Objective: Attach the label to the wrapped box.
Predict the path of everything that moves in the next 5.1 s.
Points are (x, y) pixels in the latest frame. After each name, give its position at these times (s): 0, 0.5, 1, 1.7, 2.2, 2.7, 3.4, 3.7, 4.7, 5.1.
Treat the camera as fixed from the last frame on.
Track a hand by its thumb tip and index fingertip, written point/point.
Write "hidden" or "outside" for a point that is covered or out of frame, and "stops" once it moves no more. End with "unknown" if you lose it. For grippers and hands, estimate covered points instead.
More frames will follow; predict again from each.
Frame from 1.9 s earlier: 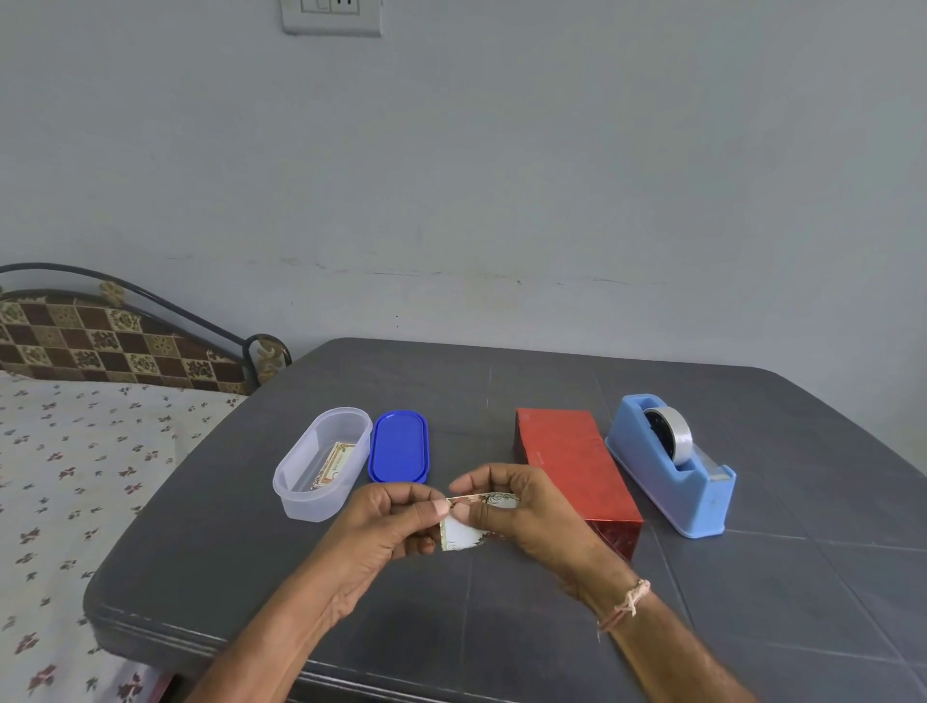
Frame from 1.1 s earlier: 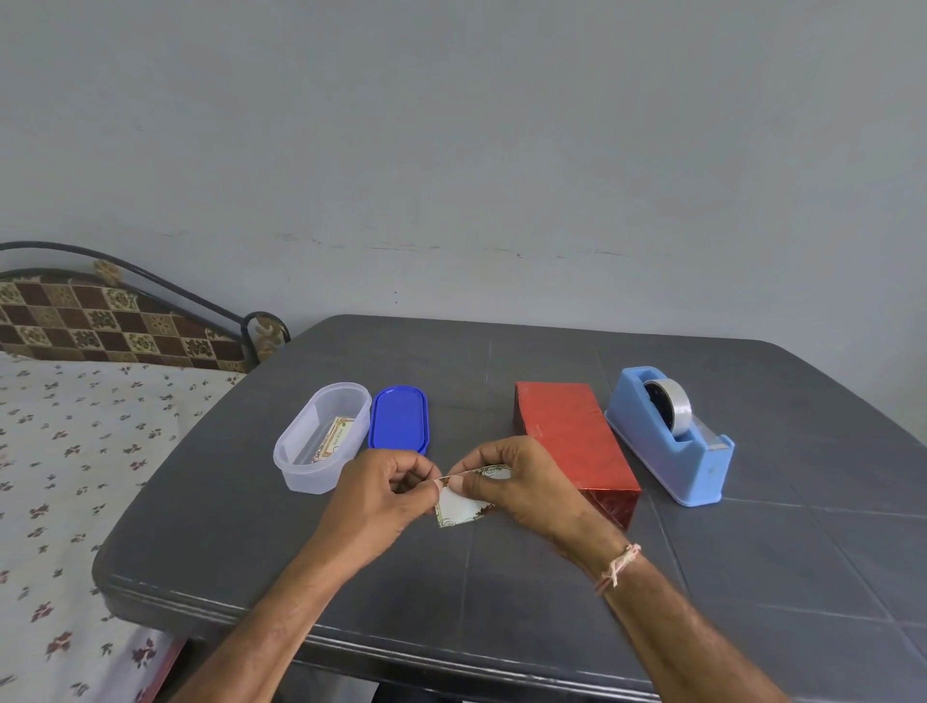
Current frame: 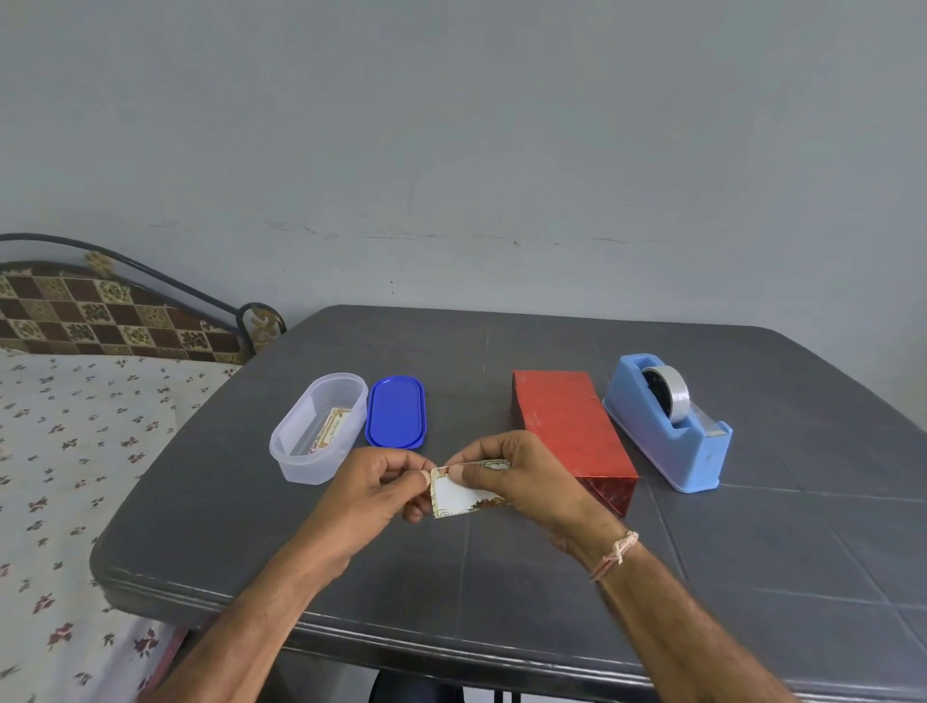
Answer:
white gift label: (461, 493) (460, 491) (459, 502) (470, 417) (485, 424) (506, 392) (559, 374) (561, 376) (555, 383) (554, 384)
left hand: (421, 479)/(444, 484) (428, 472)/(436, 476) (431, 482)/(437, 488) (400, 469)/(404, 479) (428, 402)/(435, 414) (483, 371)/(488, 372) (535, 352)/(532, 362) (536, 358)/(529, 361) (524, 372)/(522, 381) (529, 379)/(527, 382)
right hand: (452, 472)/(447, 475) (450, 468)/(443, 459) (436, 474)/(435, 464) (491, 391)/(491, 386) (493, 392)/(504, 373) (529, 369)/(536, 354) (581, 374)/(603, 367) (584, 373)/(601, 366) (577, 380)/(588, 364) (576, 383)/(591, 367)

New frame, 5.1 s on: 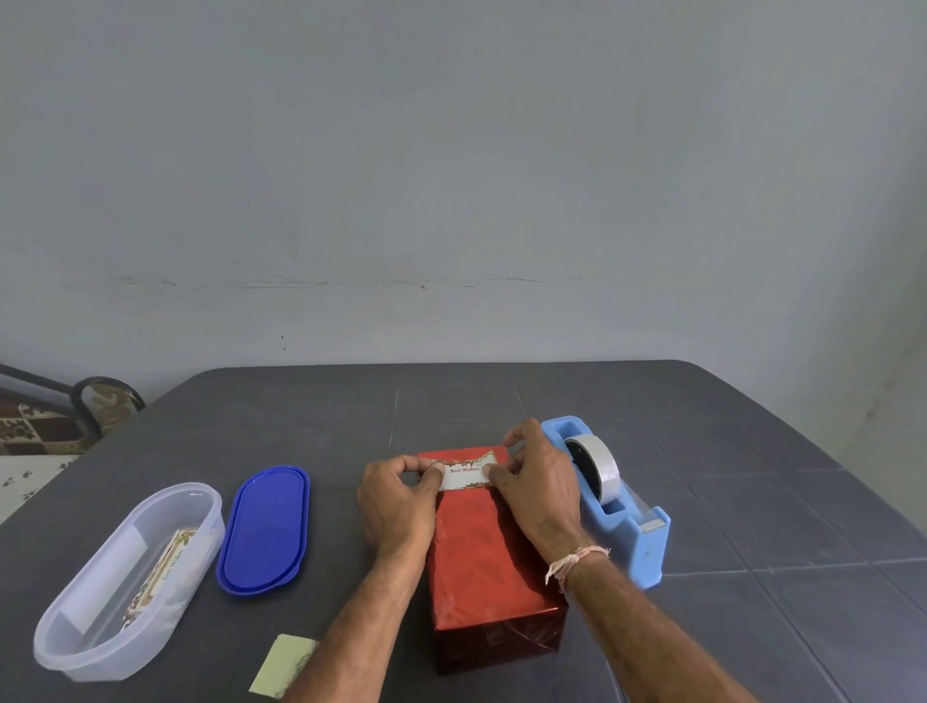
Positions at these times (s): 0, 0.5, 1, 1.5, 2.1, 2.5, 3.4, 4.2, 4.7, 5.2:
white gift label: (465, 471) (469, 474) (470, 473) (466, 474) (468, 474) (444, 477) (465, 475) stops
thin paper strip: hidden hidden hidden hidden hidden hidden (289, 624) (277, 634) (274, 643) (257, 648)
left hand: (437, 462)/(434, 468) (433, 468)/(443, 460) (438, 475)/(436, 461) (436, 472)/(435, 459) (437, 474)/(433, 459) (418, 474)/(417, 456) (176, 650)/(179, 620) (267, 632)/(265, 639) (245, 634)/(259, 644) (271, 652)/(280, 637)
right hand: (491, 465)/(506, 445) (504, 463)/(498, 456) (517, 468)/(503, 471) (497, 467)/(504, 462) (512, 464)/(488, 450) (451, 492)/(450, 489) (321, 615)/(296, 595) (299, 634)/(291, 593) (305, 640)/(306, 609) (324, 610)/(318, 602)

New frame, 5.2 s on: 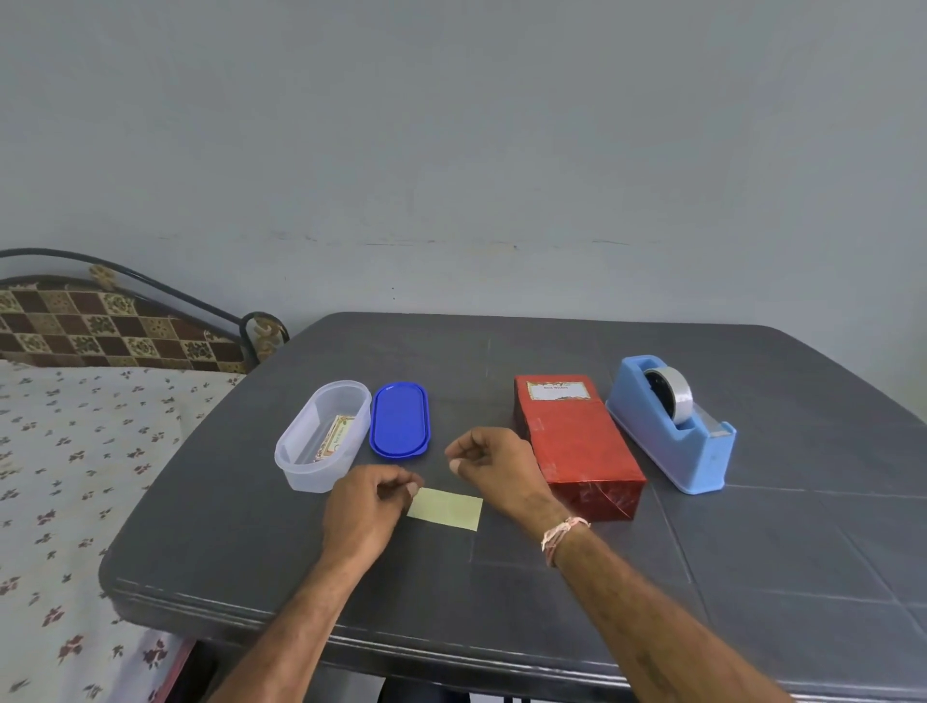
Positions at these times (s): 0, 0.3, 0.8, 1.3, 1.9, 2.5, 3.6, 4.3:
thin paper strip: (412, 479) (405, 480) (394, 482) (398, 472) (404, 460) (436, 452) hidden (400, 459)
left hand: (418, 488)/(424, 479) (424, 496)/(419, 485) (372, 474)/(385, 453) (331, 440)/(307, 422) (401, 438)/(385, 429) (374, 448)/(378, 450) (431, 497)/(420, 499) (399, 486)/(396, 471)
right hand: (456, 463)/(452, 457) (455, 479)/(448, 470) (448, 500)/(443, 491) (409, 428)/(415, 428) (403, 454)/(404, 464) (464, 465)/(443, 464) (477, 497)/(446, 498) (433, 461)/(444, 461)

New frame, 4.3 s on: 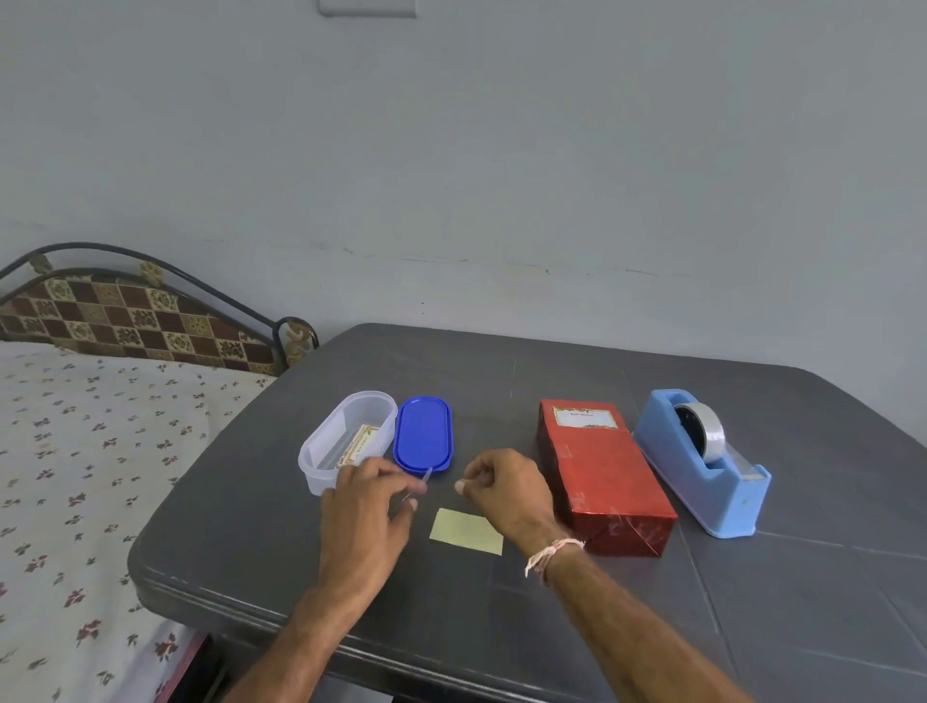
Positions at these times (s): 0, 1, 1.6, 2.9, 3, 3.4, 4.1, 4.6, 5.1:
blue oval lid: (423, 435) (382, 401) (373, 416) (395, 421) (408, 424) (406, 458) (368, 434) (358, 427) (358, 427)
clear plastic container: (348, 439) (367, 450) (366, 465) (374, 455) (385, 463) (402, 495) (368, 471) (361, 458) (361, 458)
thin paper strip: (426, 475) (316, 435) (321, 433) hidden hidden (353, 430) (323, 418) (378, 369) (544, 450)
left hand: (423, 502)/(421, 487) (337, 440)/(338, 436) (345, 445)/(346, 432) (369, 411)/(408, 414) (375, 412)/(415, 416) (375, 418)/(400, 449) (348, 418)/(354, 434) (394, 374)/(376, 369) (567, 460)/(575, 454)
right hand: (458, 480)/(468, 481) (367, 429)/(388, 420) (359, 449)/(366, 422) (378, 425)/(390, 398) (396, 408)/(425, 385) (425, 392)/(430, 414) (362, 435)/(376, 417) (434, 412)/(455, 387) (623, 468)/(621, 474)

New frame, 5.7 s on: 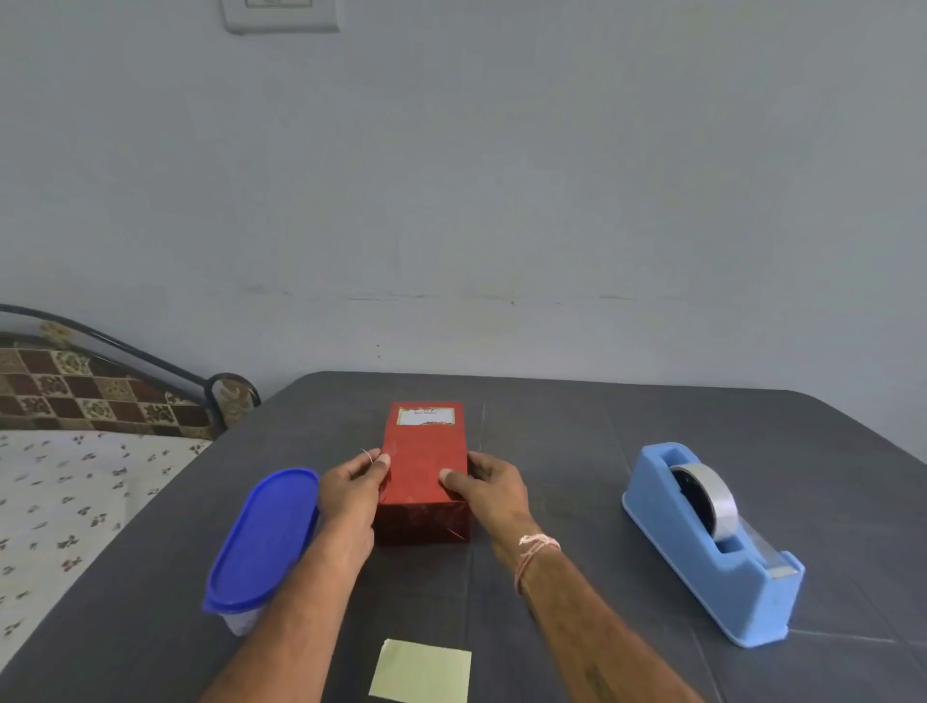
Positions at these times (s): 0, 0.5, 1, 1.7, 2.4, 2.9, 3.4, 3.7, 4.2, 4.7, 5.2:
yellow backing paper: (422, 674) (422, 674) (422, 674) (422, 674) (422, 667) (427, 672) (520, 515) (581, 489) (728, 389) (890, 378) outside
blue tape dispenser: (711, 541) (711, 541) (705, 536) (885, 606) stops
thin paper strip: (368, 454) (487, 434) hidden hidden (393, 624) (404, 626) (509, 477) (565, 431) (697, 321) hidden hidden
left hand: (386, 454)/(378, 449) (519, 451)/(504, 447) (713, 555)/(714, 543) (920, 643)/(910, 617) (405, 669)/(371, 616) (415, 668)/(402, 636) (525, 519)/(510, 505) (586, 491)/(561, 460) (715, 331)/(710, 346) (895, 286)/(873, 323) outside
right hand: (439, 476)/(447, 461) (591, 469)/(617, 430) (794, 542)/(743, 554) outside (446, 670)/(456, 610) (449, 665)/(451, 674) (538, 504)/(525, 491) (569, 437)/(561, 455) (728, 326)/(691, 349) (883, 345)/(845, 355) outside

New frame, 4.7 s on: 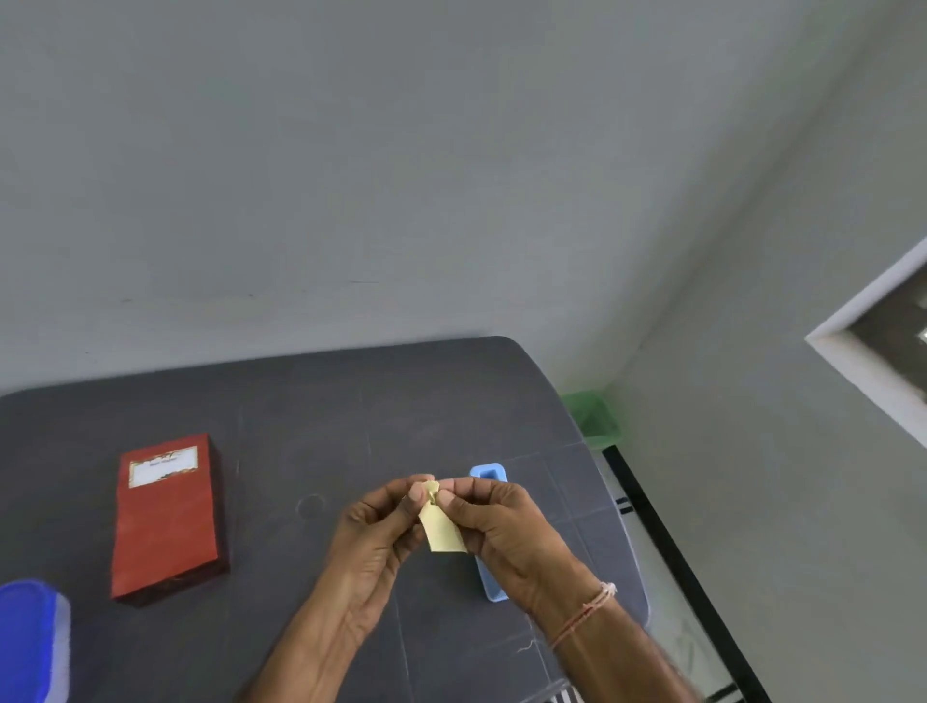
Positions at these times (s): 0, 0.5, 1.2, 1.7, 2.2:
yellow backing paper: (440, 522) (634, 473) (808, 428) (742, 345) (650, 370)
left hand: (432, 492)/(436, 488) (616, 467)/(627, 469) (797, 434)/(804, 438) (749, 352)/(745, 357) (647, 381)/(648, 382)
right hand: (442, 497)/(430, 493) (630, 468)/(616, 468) (787, 430)/(768, 435) (738, 347)/(729, 350) (649, 368)/(652, 375)

